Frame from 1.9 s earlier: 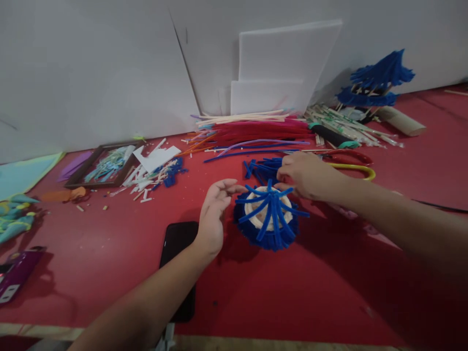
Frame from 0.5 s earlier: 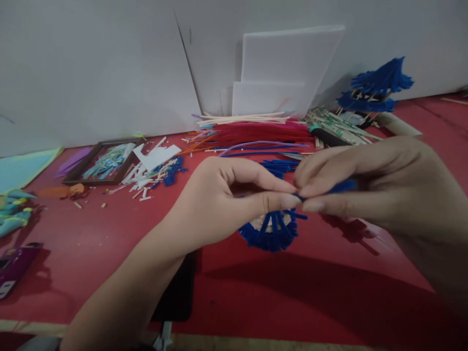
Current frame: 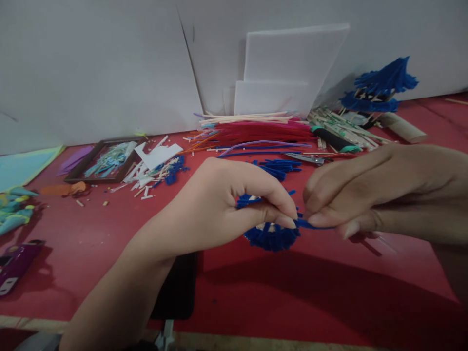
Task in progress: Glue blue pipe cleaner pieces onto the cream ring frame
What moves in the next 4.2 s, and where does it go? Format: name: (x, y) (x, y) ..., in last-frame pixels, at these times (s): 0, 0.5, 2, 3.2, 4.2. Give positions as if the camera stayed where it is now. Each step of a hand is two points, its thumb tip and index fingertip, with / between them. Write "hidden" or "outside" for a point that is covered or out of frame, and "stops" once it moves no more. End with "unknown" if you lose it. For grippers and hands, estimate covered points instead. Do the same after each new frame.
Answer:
short blue pipe cleaner piece: (313, 224) (322, 202) (293, 214) hidden hidden
left hand: (275, 210)/(297, 234) (281, 207)/(276, 195) (270, 197)/(298, 174) (284, 195)/(291, 170) (283, 196)/(292, 176)
right hand: (329, 228)/(314, 243) (354, 201)/(353, 215) (304, 222)/(304, 236) (305, 227)/(300, 237) (304, 229)/(297, 236)

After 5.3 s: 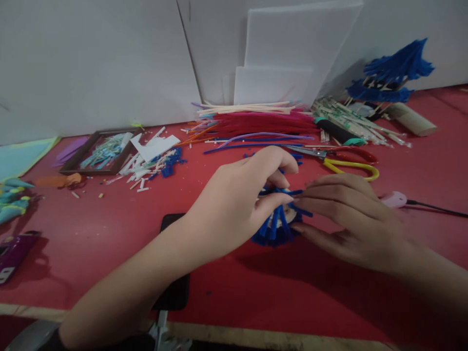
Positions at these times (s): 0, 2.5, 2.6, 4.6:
pink hot glue gun: (384, 202) hidden (364, 233) hidden
left hand: (277, 194)/(293, 180) (279, 256)/(268, 182) (278, 265)/(269, 183) (279, 263)/(277, 191)

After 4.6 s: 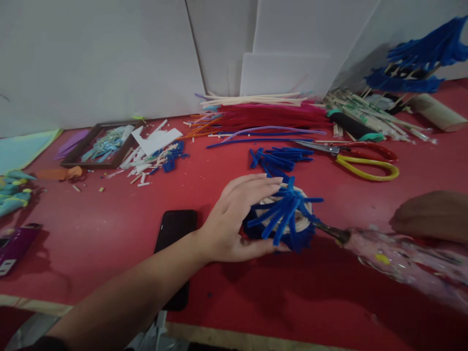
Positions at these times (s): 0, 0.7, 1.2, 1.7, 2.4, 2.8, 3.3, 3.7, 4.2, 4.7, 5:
short blue pipe cleaner piece: hidden hidden hidden hidden hidden (285, 165) (318, 134) (348, 141) (389, 177) (373, 232) (368, 237)
left hand: (286, 267)/(288, 189) (287, 256)/(282, 191) (280, 241)/(280, 190) (279, 249)/(251, 169) (268, 242)/(263, 177) unknown

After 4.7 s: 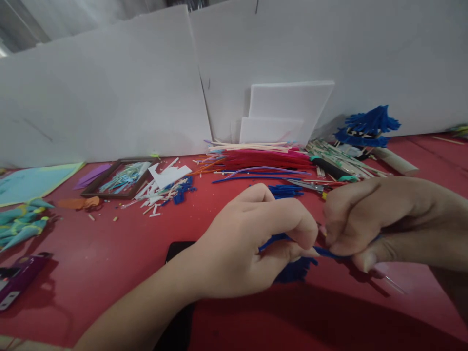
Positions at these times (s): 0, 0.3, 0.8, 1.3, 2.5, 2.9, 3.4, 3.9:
short blue pipe cleaner piece: (333, 254) (331, 258) (322, 251) (325, 251) (299, 244) hidden hidden hidden
left hand: (292, 235)/(303, 256) (289, 235)/(300, 259) (298, 230)/(291, 237) (296, 226)/(308, 248) (289, 231)/(295, 213) (300, 240)/(299, 216) (303, 243)/(299, 218) (297, 240)/(299, 217)
right hand: (357, 257)/(346, 270) (371, 248)/(336, 269) (344, 253)/(344, 265) (350, 242)/(347, 257) (333, 274)/(308, 272) (326, 269)/(306, 273) (321, 263)/(307, 271) (320, 265)/(309, 273)

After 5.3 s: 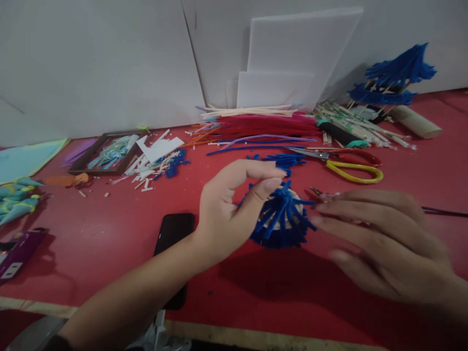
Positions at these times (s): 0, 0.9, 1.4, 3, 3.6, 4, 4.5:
cream ring frame with blue pipe cleaner roof: (280, 216) (277, 211) (279, 219) (283, 211) (285, 214) (286, 215) (284, 202)
pink hot glue gun: (336, 197) (336, 197) (336, 197) (385, 243) (381, 238) (383, 237) (407, 243)
left hand: (279, 177)/(285, 179) (311, 245)/(292, 183) (293, 190)/(301, 191) (272, 225)/(272, 167) (270, 225)/(278, 172) (270, 226)/(281, 173) (274, 216)/(273, 166)
right hand: (322, 233)/(310, 224) (309, 213)/(298, 217) (300, 226)/(295, 226) (374, 246)/(352, 228) (371, 241)/(359, 230) (376, 241)/(369, 233) (376, 236)/(365, 221)

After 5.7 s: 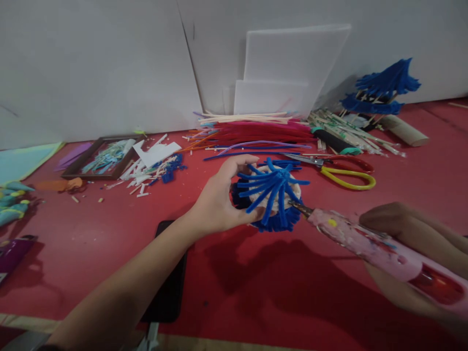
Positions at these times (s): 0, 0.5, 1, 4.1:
cream ring frame with blue pipe cleaner roof: (272, 196) (269, 191) (281, 211) (272, 203)
pink hot glue gun: (377, 249) (373, 249) (395, 249) (406, 211)
left hand: (263, 208)/(258, 163) (260, 206)/(254, 163) (271, 229)/(264, 167) (266, 228)/(254, 158)
right hand: (367, 244)/(360, 240) (361, 244)/(357, 238) (370, 253)/(353, 233) (396, 220)/(386, 201)

